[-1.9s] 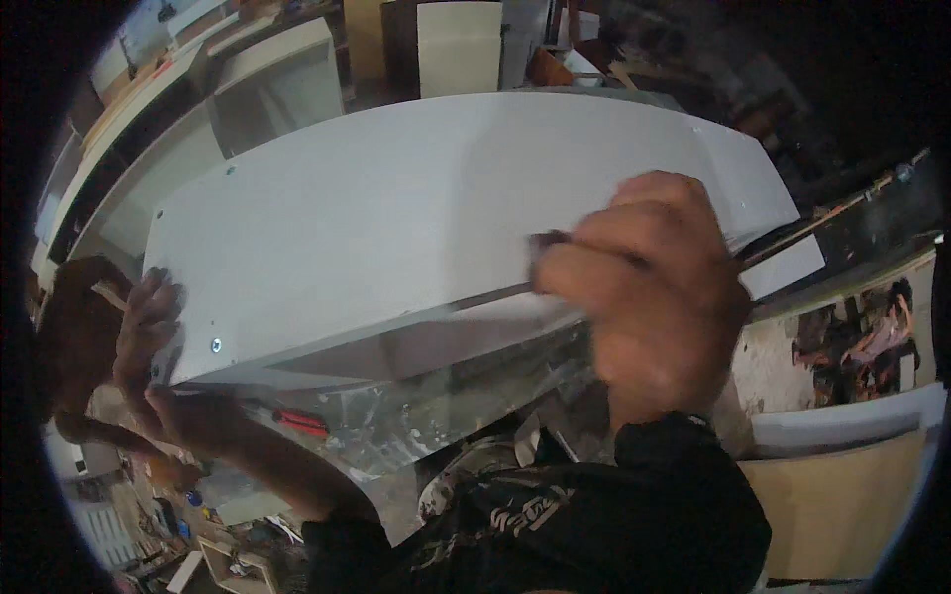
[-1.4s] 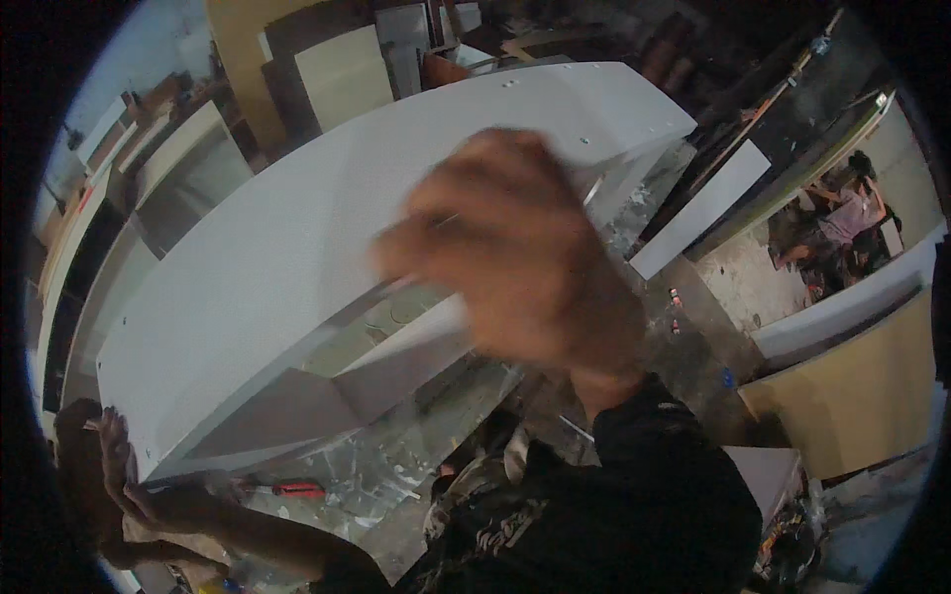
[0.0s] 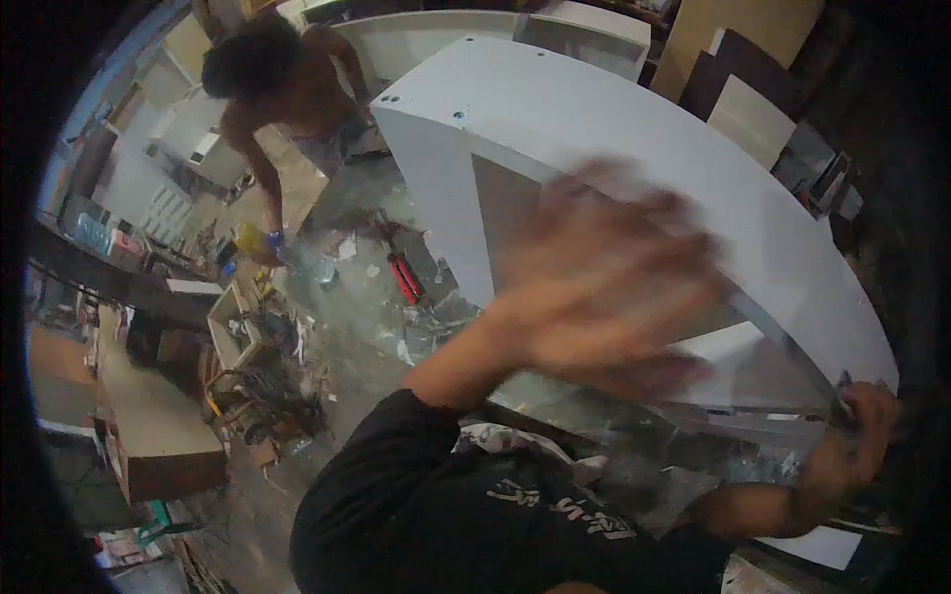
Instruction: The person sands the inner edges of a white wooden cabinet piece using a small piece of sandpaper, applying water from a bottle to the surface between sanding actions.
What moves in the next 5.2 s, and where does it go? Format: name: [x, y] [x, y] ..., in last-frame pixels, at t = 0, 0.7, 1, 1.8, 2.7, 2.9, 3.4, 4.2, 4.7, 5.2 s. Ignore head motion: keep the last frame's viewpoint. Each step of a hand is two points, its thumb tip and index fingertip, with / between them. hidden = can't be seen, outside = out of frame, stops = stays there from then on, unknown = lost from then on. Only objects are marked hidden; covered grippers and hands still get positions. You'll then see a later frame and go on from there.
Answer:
small folded sandpaper: [844, 401] [855, 397] [874, 436] [859, 402] [851, 393] [842, 382] [892, 367] [866, 440] [853, 409] [868, 423]
left hand: [706, 338]/[715, 272] [773, 304]/[775, 292] [731, 278]/[709, 237] [669, 265]/[651, 203] [706, 262]/[695, 214] [707, 249]/[698, 214] [701, 127]/[697, 115] [696, 221]/[681, 199] [711, 263]/[691, 227] [668, 235]/[706, 234]
right hand: [846, 408]/[852, 391] [850, 417]/[861, 388] [868, 441]/[877, 435] [840, 429]/[858, 414] [831, 426]/[853, 406] [829, 419]/[847, 398] [884, 360]/[893, 348] [870, 457]/[877, 435] [850, 439]/[860, 423] [855, 449]/[867, 433]

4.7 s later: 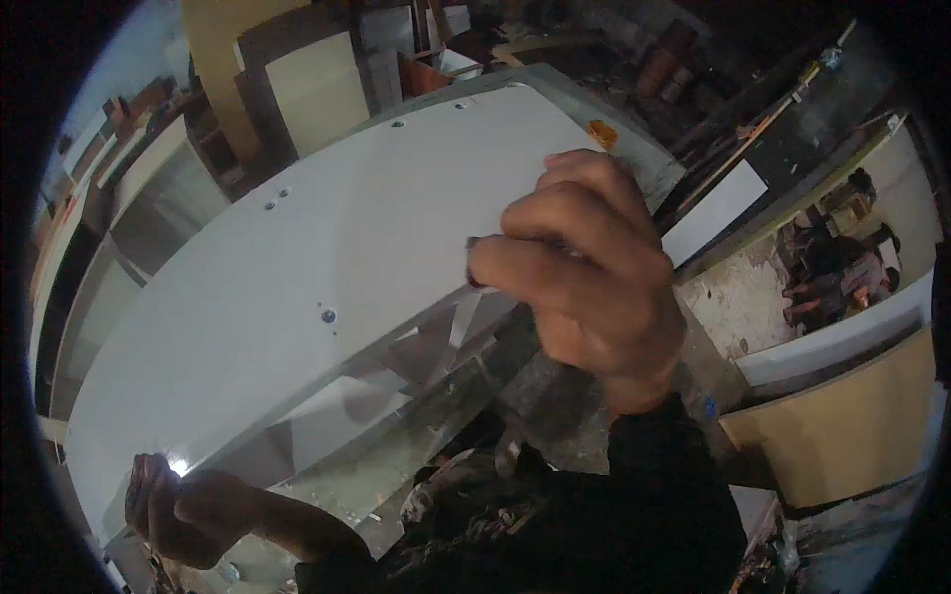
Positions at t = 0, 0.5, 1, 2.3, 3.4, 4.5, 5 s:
small folded sandpaper: [475, 258] [531, 225] [563, 210] [651, 177] [547, 248] [686, 215] [644, 299]
left hand: [167, 495]/[151, 478] [155, 510]/[143, 512] [139, 507]/[135, 474] [158, 531]/[138, 497] [555, 219]/[586, 187] [148, 495]/[128, 523] [121, 524]/[113, 534]
right hand: [533, 271]/[505, 258] [558, 268]/[542, 240] [579, 246]/[571, 225] [649, 173]/[648, 166] [583, 247]/[584, 238] [684, 203]/[692, 201] [653, 293]/[664, 289]

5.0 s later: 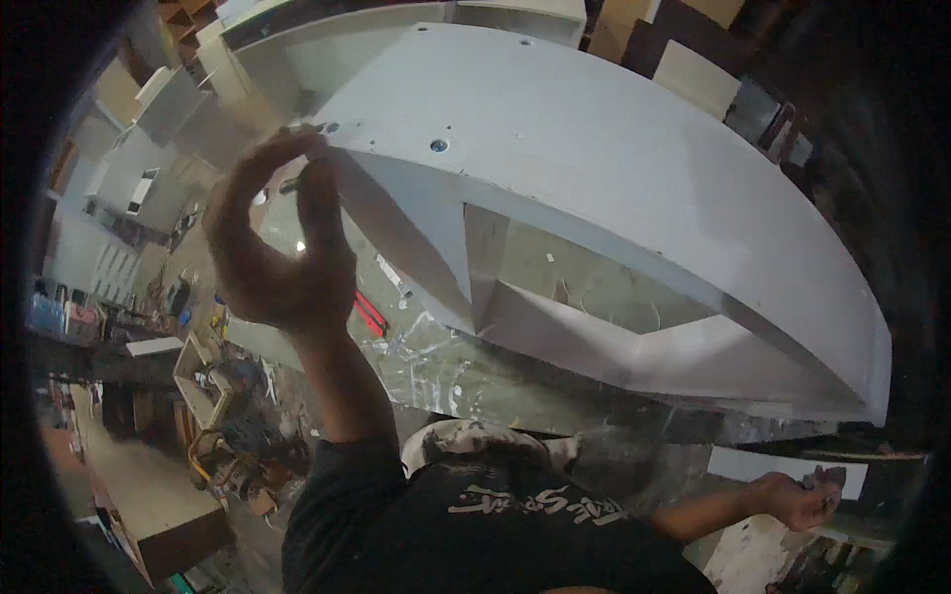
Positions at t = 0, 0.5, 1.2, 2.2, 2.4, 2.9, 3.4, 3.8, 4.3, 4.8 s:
small folded sandpaper: [826, 483] [825, 466] [810, 411] [584, 262] [509, 228] [483, 219] [578, 255] [455, 194] [433, 180] [463, 197]
left hand: [309, 158]/[275, 148] [441, 212]/[289, 96] [477, 186]/[318, 101] [357, 269]/[311, 112] [361, 248]/[321, 113] [366, 254]/[326, 129] [389, 231]/[319, 145] [395, 243]/[325, 150] [405, 241]/[332, 141] [409, 254]/[332, 152]
right hand: [836, 484]/[835, 488] [826, 478]/[839, 473] [799, 419]/[813, 418] [642, 320]/[609, 272] [603, 299]/[546, 240] [576, 282]/[549, 246] [616, 280]/[609, 241] [516, 233]/[496, 157] [511, 234]/[480, 192] [505, 236]/[494, 208]

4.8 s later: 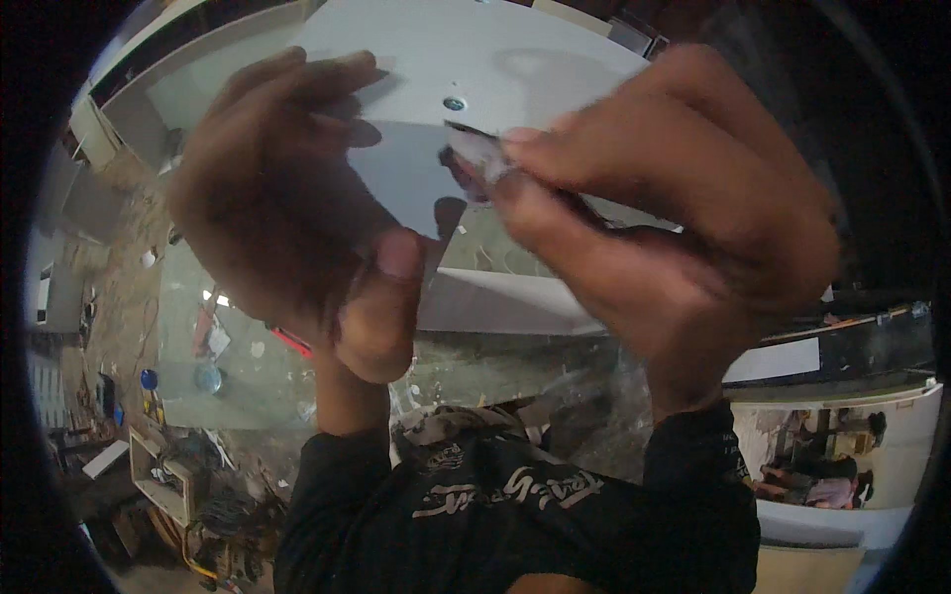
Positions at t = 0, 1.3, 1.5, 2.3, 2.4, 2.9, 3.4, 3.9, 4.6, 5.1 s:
small folded sandpaper: [474, 156] [419, 139] [535, 163] [558, 143] [561, 141] [569, 146] [703, 225] [749, 261] [775, 282] [777, 280]
left hand: [437, 236]/[292, 112] [339, 240]/[285, 138] [345, 236]/[296, 130] [347, 221]/[299, 108] [363, 223]/[307, 116] [367, 225]/[301, 101] [142, 229]/[166, 155] [149, 213]/[145, 193] [303, 195]/[257, 164] [355, 219]/[307, 180]
right hand: [523, 197]/[537, 161] [508, 167]/[486, 159] [580, 196]/[570, 162] [568, 178]/[608, 171] [552, 170]/[608, 168] [584, 172]/[631, 180] [485, 235]/[536, 205] [762, 265]/[781, 258] [767, 292]/[772, 297] [767, 286]/[782, 294]

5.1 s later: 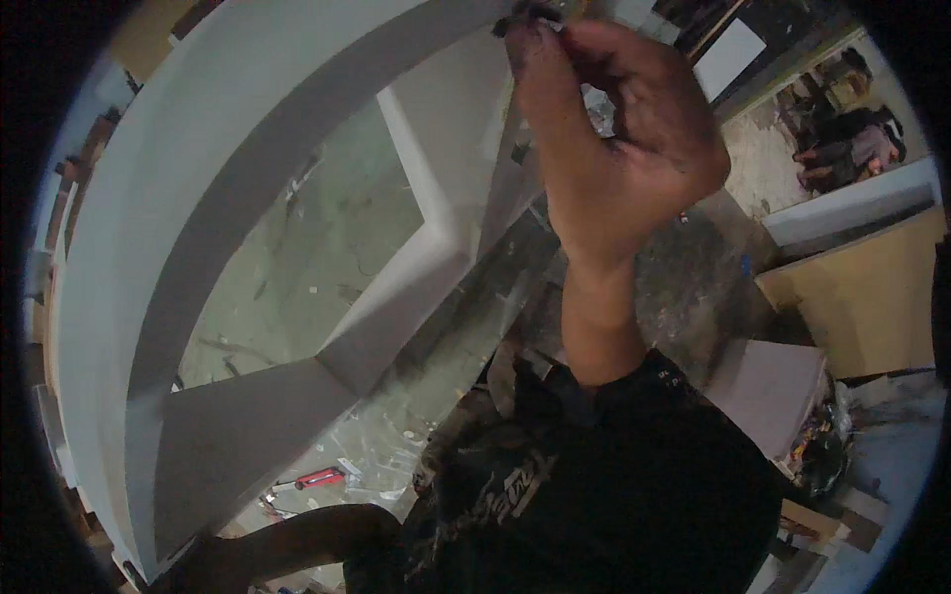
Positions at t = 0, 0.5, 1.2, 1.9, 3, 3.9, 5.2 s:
small folded sandpaper: [530, 18] [524, 107] [509, 152] [499, 176] [526, 37] [430, 326] [343, 476]
clear plastic bottle with blue cap: [294, 569] [294, 569] [294, 569] [294, 569] [294, 569] [294, 569] [319, 495]
left hand: [179, 497]/[155, 505] [185, 485]/[156, 496] [184, 477]/[150, 487] [183, 487]/[145, 500] [179, 493]/[138, 513] [285, 502]/[270, 531] [331, 467]/[283, 477]
right hand: [529, 44]/[565, 28] [512, 110]/[522, 135] [488, 150]/[509, 167] [480, 178]/[498, 193] [511, 43]/[538, 67] [429, 334]/[433, 326] [357, 479]/[341, 471]

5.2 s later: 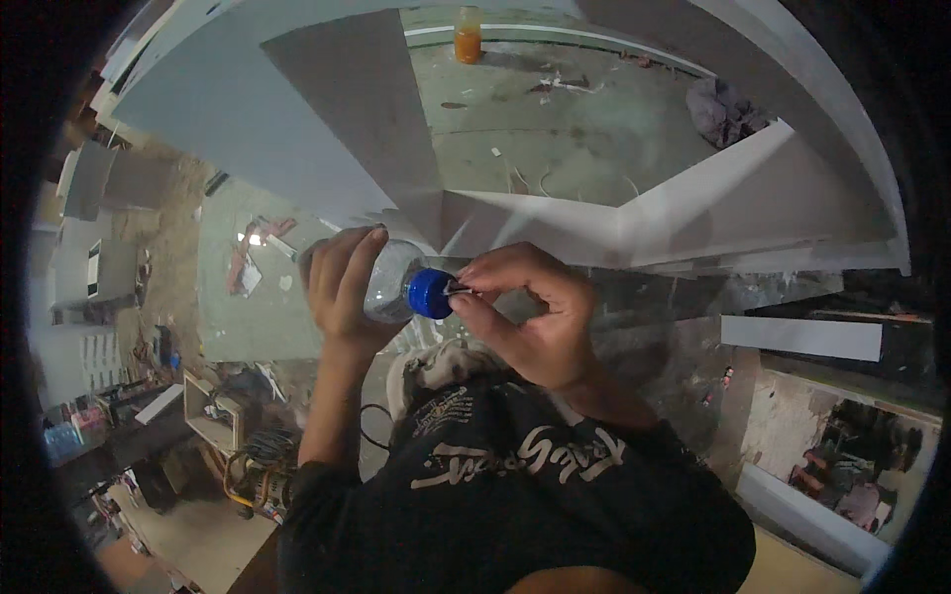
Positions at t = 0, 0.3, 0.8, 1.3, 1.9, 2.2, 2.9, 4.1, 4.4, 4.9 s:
small folded sandpaper: [461, 288] [469, 287] [472, 289] [480, 281] [758, 243] [762, 235] [804, 238] [765, 247] [798, 242] [786, 241]
clear plastic bottle with blue cap: [379, 279] [340, 281] [323, 266] [366, 268] [409, 285] [430, 280] stops
left hand: [413, 271]/[382, 227] [364, 273]/[382, 221] [351, 258]/[384, 214] [383, 282]/[393, 225] [428, 289]/[379, 258] [385, 292]/[307, 259] [585, 61]/outside unknown
right hand: [464, 304]/[473, 282] [463, 305]/[478, 285] [457, 300]/[473, 279] [468, 295]/[485, 277] [748, 254]/[771, 259] [754, 246]/[774, 255] [792, 243]/[796, 256] [760, 253]/[752, 271] [789, 247]/[778, 264] [774, 240]/[770, 262]

